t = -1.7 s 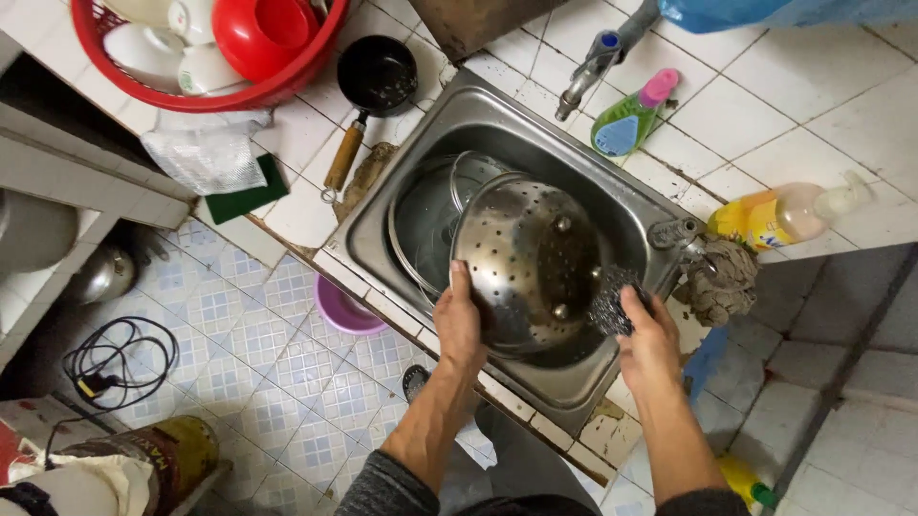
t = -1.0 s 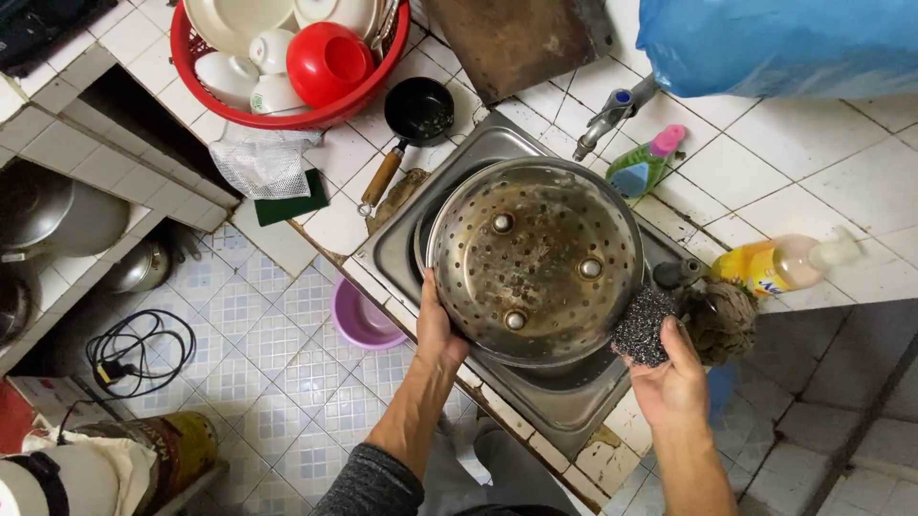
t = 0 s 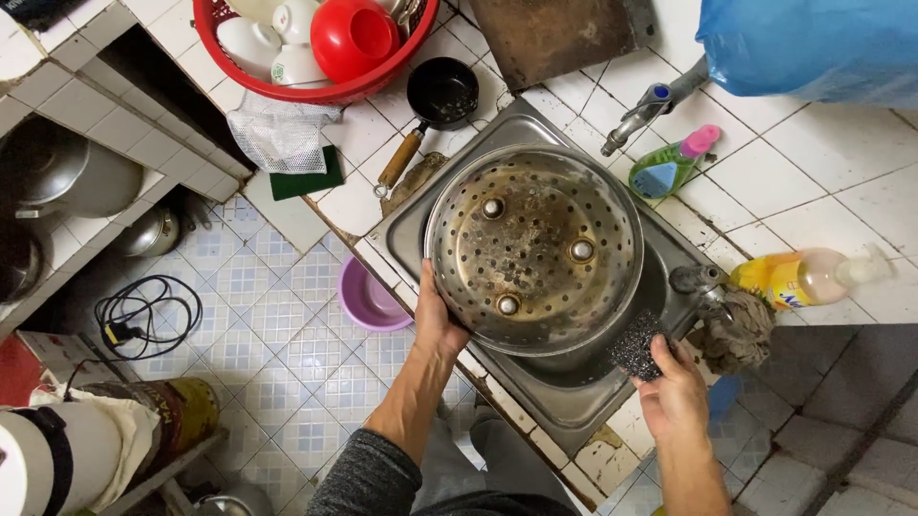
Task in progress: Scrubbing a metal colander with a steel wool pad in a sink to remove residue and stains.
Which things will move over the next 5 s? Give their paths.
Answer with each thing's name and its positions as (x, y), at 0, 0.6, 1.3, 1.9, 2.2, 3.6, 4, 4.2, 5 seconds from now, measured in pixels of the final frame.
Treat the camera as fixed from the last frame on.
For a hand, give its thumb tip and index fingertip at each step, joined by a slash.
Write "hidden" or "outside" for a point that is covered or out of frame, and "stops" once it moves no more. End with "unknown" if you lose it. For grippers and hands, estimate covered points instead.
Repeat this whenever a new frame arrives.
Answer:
perforated metal colander: (534, 249) (532, 257) (608, 285) (621, 288) (621, 287) (517, 273) (517, 274) (517, 274) (597, 296)
left hand: (419, 260)/(462, 263) (417, 265)/(461, 269) (509, 275)/(504, 256) (539, 260)/(498, 227) (528, 256)/(498, 229) (428, 321)/(434, 300) (428, 313)/(433, 302) (440, 308)/(445, 299) (581, 292)/(561, 226)
right hand: (655, 339)/(661, 331) (663, 319)/(665, 307) (692, 347)/(682, 292) (730, 343)/(709, 297) (738, 335)/(711, 292) (650, 350)/(662, 324) (652, 329)/(651, 351) (649, 287)/(662, 278) (637, 118)/(683, 90)

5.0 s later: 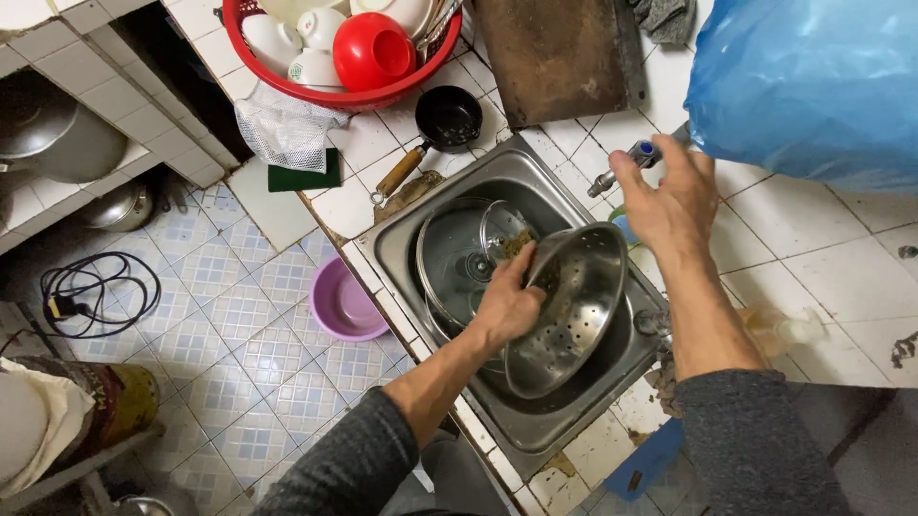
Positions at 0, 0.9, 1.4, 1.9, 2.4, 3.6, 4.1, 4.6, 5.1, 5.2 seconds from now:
perforated metal colander: (565, 308) (569, 310) (569, 311) (560, 303) (572, 314) (594, 437) (606, 439) (624, 440) (642, 441) (631, 419)
large and small glass lids: (478, 258) (478, 258) (478, 258) (478, 258) (478, 258) (488, 256) (502, 270) (507, 276) (486, 252) (477, 239)
golden-brown scouring wad: (518, 245) (518, 245) (518, 245) (518, 245) (518, 245) (518, 245) (547, 270) (553, 272) (532, 242) (526, 229)
left hand: (551, 301)/(540, 243) (521, 291)/(514, 267) (468, 278)/(459, 274) (258, 331)/(268, 337) (295, 331)/(302, 337) (447, 254)/(423, 248) (458, 284)/(450, 259) (462, 295)/(463, 296) (434, 283)/(439, 266) (421, 274)/(427, 254)
right hand: (616, 157)/(656, 141) (578, 335)/(606, 315) (591, 367)/(632, 377) (574, 364)/(585, 380) (576, 401)/(589, 396) outside outside unknown

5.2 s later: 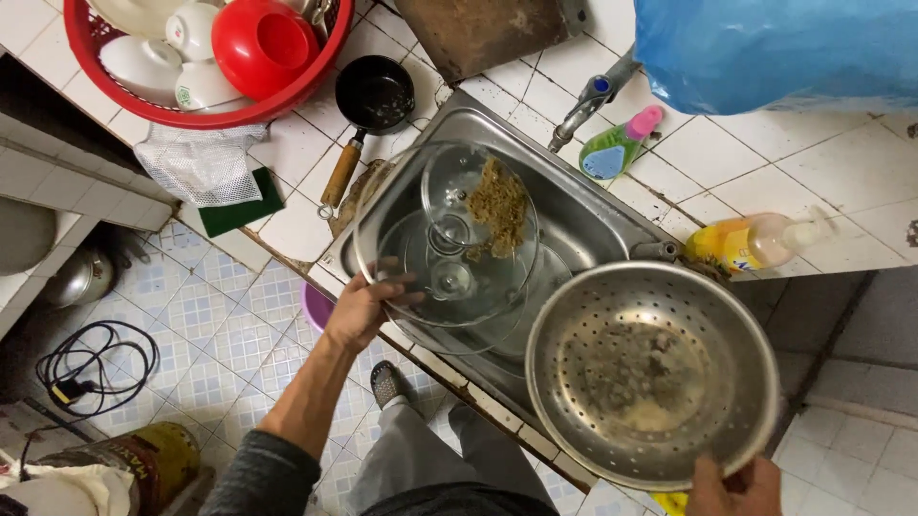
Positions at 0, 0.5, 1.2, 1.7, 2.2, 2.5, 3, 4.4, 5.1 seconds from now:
perforated metal colander: (653, 376) (526, 298) (505, 288) (507, 283) (406, 282) (357, 287) (350, 296) (351, 302) (351, 316)
large and small glass lids: (448, 232) (453, 247) (477, 264) (485, 262) (381, 262) (354, 265) (346, 274) (348, 281) (342, 293)
golden-brown scouring wad: (496, 205) (509, 221) (523, 245) (534, 241) (439, 244) (410, 234) (402, 241) (405, 248) (394, 258)
stack of glass lids with black knobs: (466, 327) (466, 327) (466, 327) (466, 327) (466, 327) (466, 327) (466, 327) (481, 258) (477, 256)
left hand: (398, 293)/(399, 267) (390, 306)/(395, 275) (430, 306)/(425, 287) (430, 316)/(429, 282) (326, 343)/(294, 284) (302, 340)/(290, 320) (301, 347)/(297, 335) (299, 355)/(308, 348) (307, 375)/(312, 356)
right hand: (706, 461)/(725, 457) (564, 352)/(590, 336) (550, 340)/(580, 334) (552, 351)/(566, 340) (471, 336)/(475, 315) (433, 321)/(436, 296) (455, 294)/(479, 268) (516, 252)/(545, 235) (527, 261)/(549, 252)

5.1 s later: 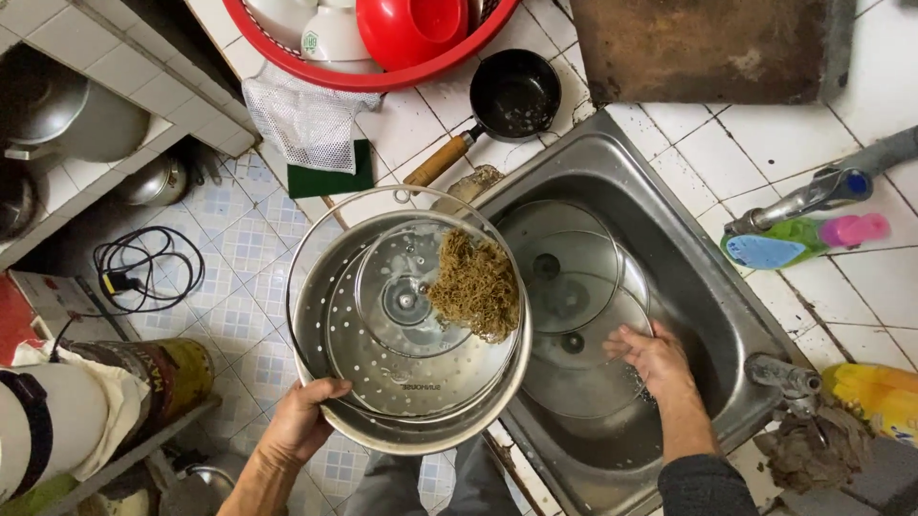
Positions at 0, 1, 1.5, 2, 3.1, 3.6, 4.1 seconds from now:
perforated metal colander: (412, 335) (395, 389) (364, 397) (366, 393) (369, 407) (273, 434) (245, 432)
large and small glass lids: (406, 301) (383, 353) (348, 362) (351, 361) (354, 375) (261, 404) (238, 422)
golden-brown scouring wad: (475, 284) (453, 339) (416, 341) (418, 336) hidden (305, 404) (245, 432)
stack of glass lids with black knobs: (571, 315) (572, 260) (577, 272) (590, 306) (425, 390) (306, 435) (244, 447)
left hand: (350, 391)/(359, 366) (334, 451)/(343, 415) (306, 463)/(317, 432) (312, 463)/(319, 428) (315, 482)/(320, 449) (223, 506)/(233, 487) (201, 494)/(216, 467)
right hand: (620, 332)/(644, 325) (594, 320)/(600, 322) (599, 337)/(597, 335) (624, 372)/(628, 368) (522, 459)/(521, 446) (389, 493)/(389, 475) (317, 466)/(320, 457)

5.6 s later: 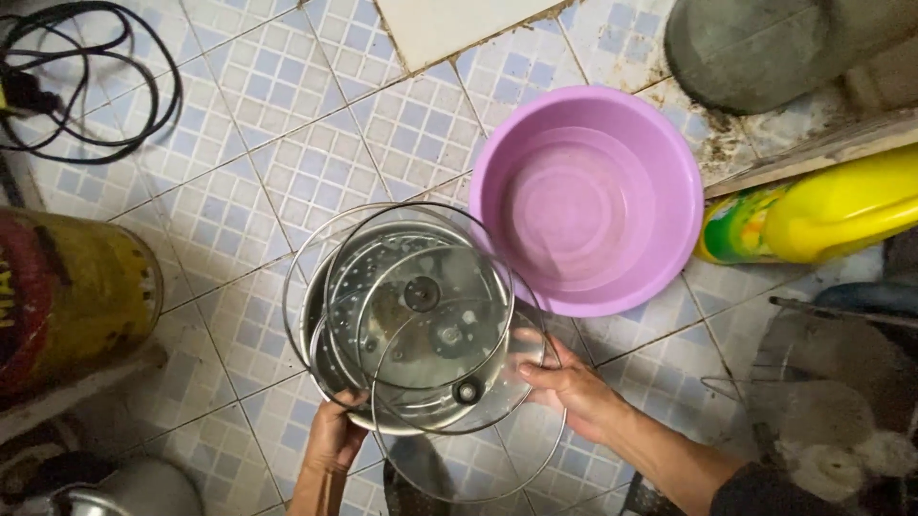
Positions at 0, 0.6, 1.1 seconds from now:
left hand: (364, 398)/(370, 373) (377, 405)/(381, 388) (367, 384)/(376, 382)
right hand: (516, 373)/(515, 333) (506, 373)/(504, 344) (573, 314)/(556, 311)

